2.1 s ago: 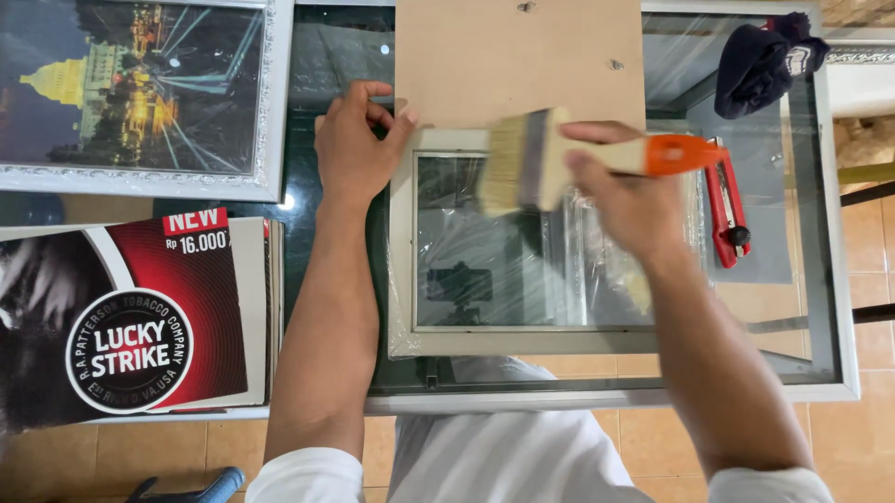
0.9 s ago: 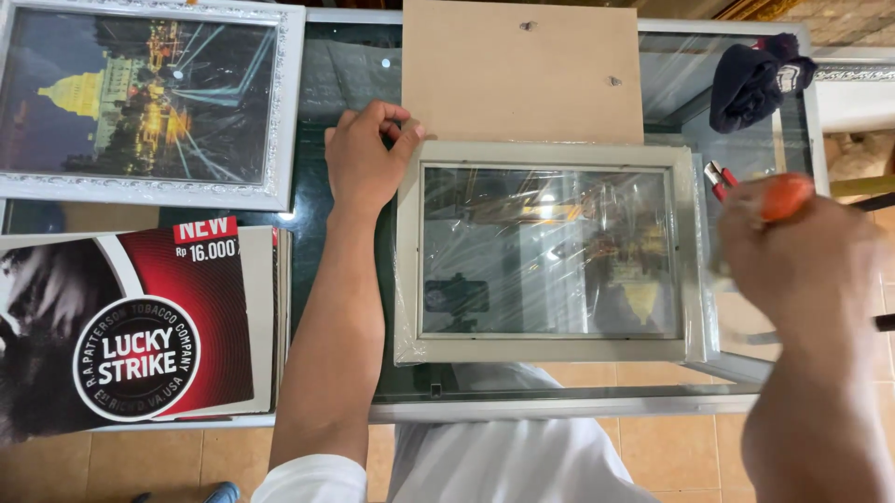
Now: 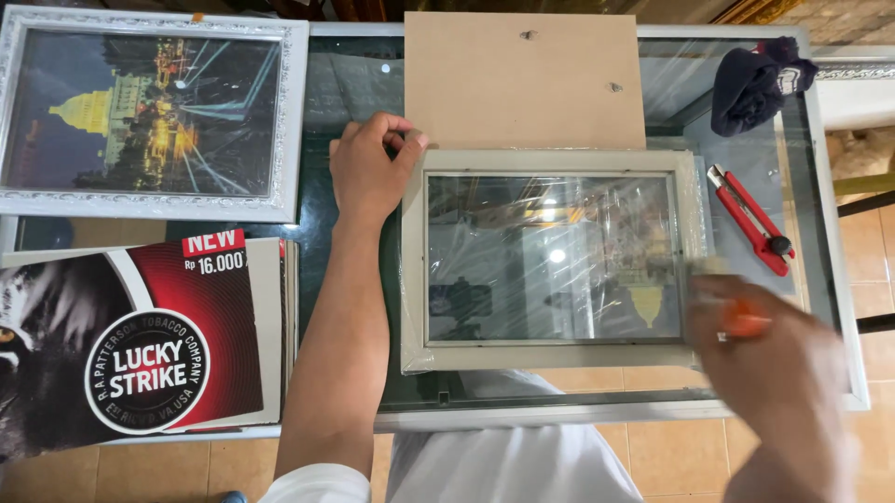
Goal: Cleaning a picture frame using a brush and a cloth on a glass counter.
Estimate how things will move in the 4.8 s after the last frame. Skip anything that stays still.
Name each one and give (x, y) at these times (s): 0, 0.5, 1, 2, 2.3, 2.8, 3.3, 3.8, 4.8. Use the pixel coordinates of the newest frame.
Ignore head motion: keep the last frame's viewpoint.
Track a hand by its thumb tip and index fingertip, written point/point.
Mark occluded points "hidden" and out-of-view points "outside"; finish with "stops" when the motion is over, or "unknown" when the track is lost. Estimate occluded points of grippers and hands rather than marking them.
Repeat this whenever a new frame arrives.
wide paintbrush with orange-tipped wooden handle: (720, 310) (619, 328) (500, 273) (444, 229) (764, 205) (439, 192) (492, 346) (472, 189) (680, 244)
right hand: (702, 302)/(700, 281) (622, 342)/(607, 309) (509, 288)/(492, 263) (446, 232)/(422, 216) (759, 189)/(747, 179) (437, 194)/(426, 171) (488, 346)/(470, 325) (464, 184)/(466, 168) (685, 254)/(641, 226)

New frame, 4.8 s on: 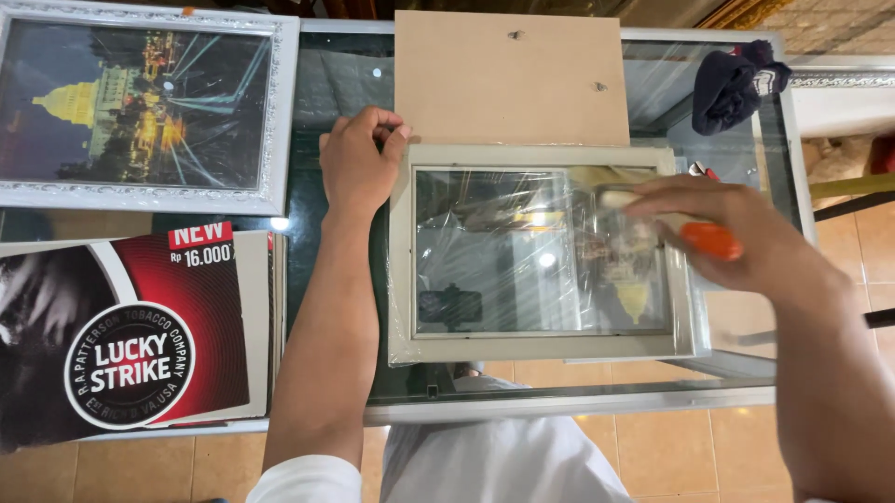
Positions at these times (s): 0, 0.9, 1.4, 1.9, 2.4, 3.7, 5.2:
wide paintbrush with orange-tipped wooden handle: (660, 221) (706, 326) (677, 287) (814, 303) (789, 288) stops
dark navy cloth: (736, 87) (736, 87) (736, 87) (736, 87) (734, 67) (593, 241) (576, 214)
left hand: (404, 134)/(399, 131) (428, 146)/(403, 153) (429, 147)/(405, 151) (432, 145)/(411, 149) (396, 125)/(381, 108) (594, 279)/(581, 205) (496, 182)/(486, 163)
right hand: (669, 244)/(627, 217) (685, 337)/(669, 308) (666, 292)/(658, 267) (805, 263)/(825, 312) (707, 90)/(737, 87) (572, 238)/(569, 231) (580, 198)/(555, 209)

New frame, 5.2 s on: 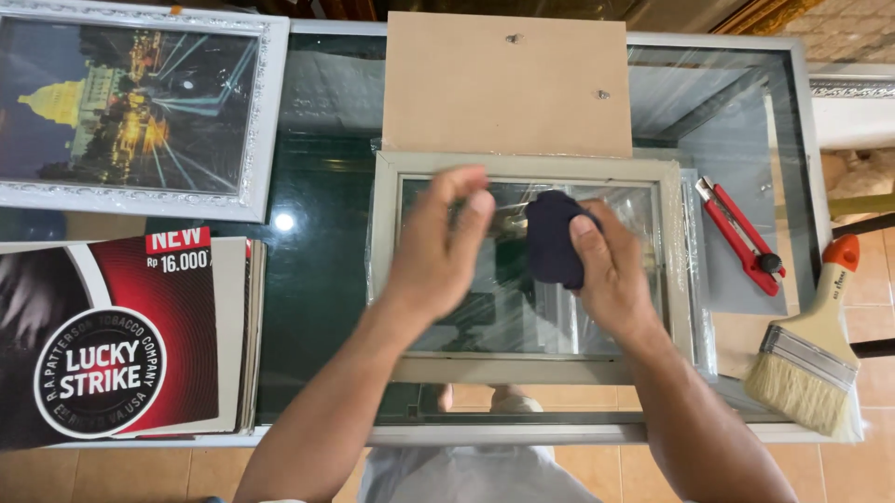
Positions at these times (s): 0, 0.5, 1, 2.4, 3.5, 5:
dark navy cloth: (559, 239) (640, 196) (399, 206) (632, 269) (410, 284) (406, 241)
left hand: (481, 195)/(477, 172) (401, 143)/(386, 153) stops
right hand: (579, 215)/(552, 224) (665, 186)/(669, 188) (421, 203)/(446, 194) (647, 257)/(672, 261) (428, 280)/(463, 268) (433, 247)/(421, 224)

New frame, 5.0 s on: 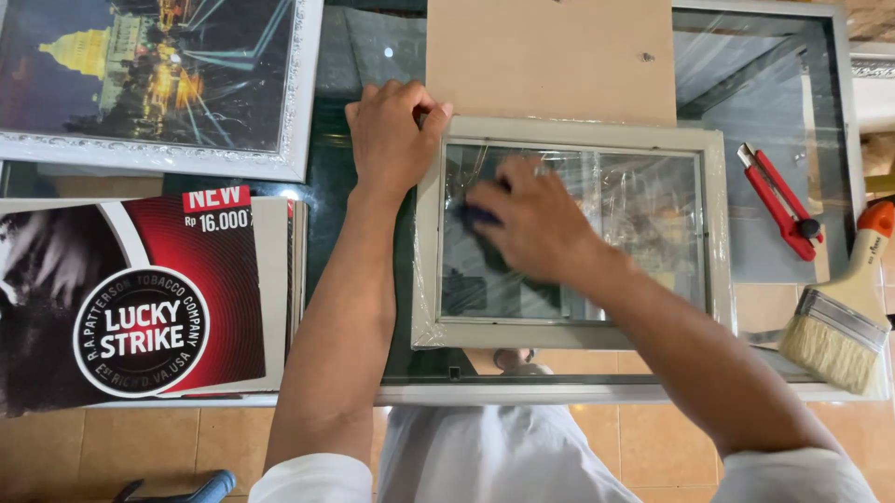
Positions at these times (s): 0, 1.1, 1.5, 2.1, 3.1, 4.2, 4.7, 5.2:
dark navy cloth: (485, 210) (557, 295) (579, 247) (662, 171) (665, 233) (686, 234) (517, 199) (521, 183)
right hand: (484, 221)/(474, 197) (550, 304)/(539, 280) (576, 255)/(570, 230) (653, 192)/(649, 162) (655, 260)/(650, 219) (676, 237)/(695, 216) (522, 199)/(529, 180) (521, 187)/(537, 165)

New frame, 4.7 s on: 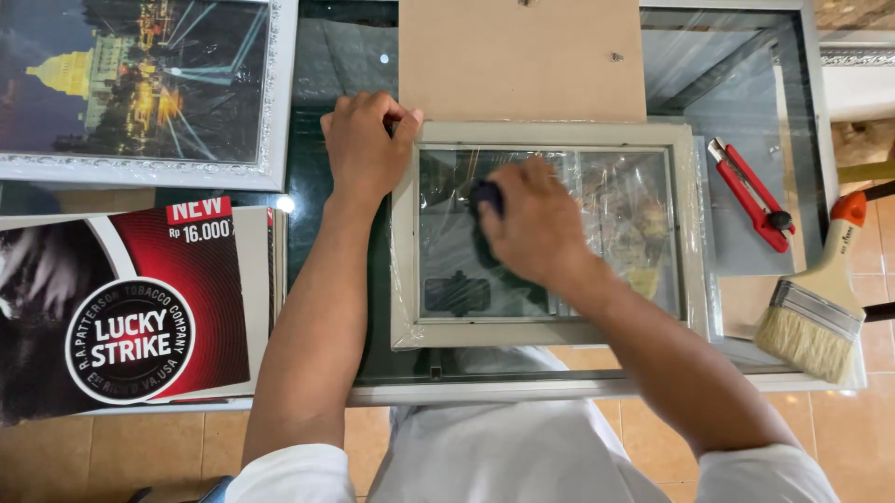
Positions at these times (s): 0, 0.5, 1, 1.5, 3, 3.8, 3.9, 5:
dark navy cloth: (489, 201) (493, 185) (444, 298) (564, 207) hidden (427, 191) (436, 190) (466, 231)
left hand: (417, 116)/(402, 129) (413, 114)/(400, 128) (413, 113)/(399, 126) (514, 169)/(536, 111) (664, 163)/(651, 156) (423, 162)/(404, 166) (439, 160)/(420, 165) (462, 193)/(443, 199)
right hand: (494, 201)/(500, 182) (495, 189)/(508, 167) (452, 310)/(441, 292) (598, 182)/(573, 164) (674, 144)/(661, 130) (661, 152)/(655, 139) stops

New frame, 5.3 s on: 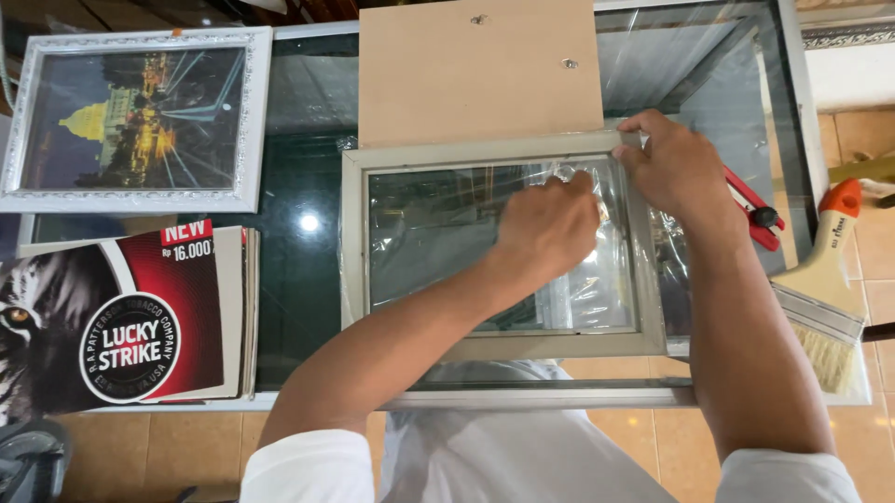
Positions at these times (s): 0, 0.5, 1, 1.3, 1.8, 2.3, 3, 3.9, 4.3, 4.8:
dark navy cloth: (436, 239) (456, 242) (448, 252) (443, 258) (435, 267) hidden hidden hidden (537, 218) hidden
left hand: (580, 203)/(570, 201) (450, 225)/(435, 228) (562, 236)/(554, 228) (599, 242)/(588, 236) (431, 244)/(418, 249) (581, 255)/(574, 255) (610, 276)/(596, 275) (558, 200)/(548, 202) (531, 187)/(521, 200) (495, 162)/(490, 169)
right hand: (626, 154)/(627, 134) (626, 151)/(627, 132) (628, 152)/(630, 131) (629, 151)/(630, 130) (627, 153)/(631, 134) (625, 153)/(626, 132) (625, 156)/(631, 140) (624, 151)/(631, 129) (626, 154)/(604, 125) (600, 153)/(591, 132)

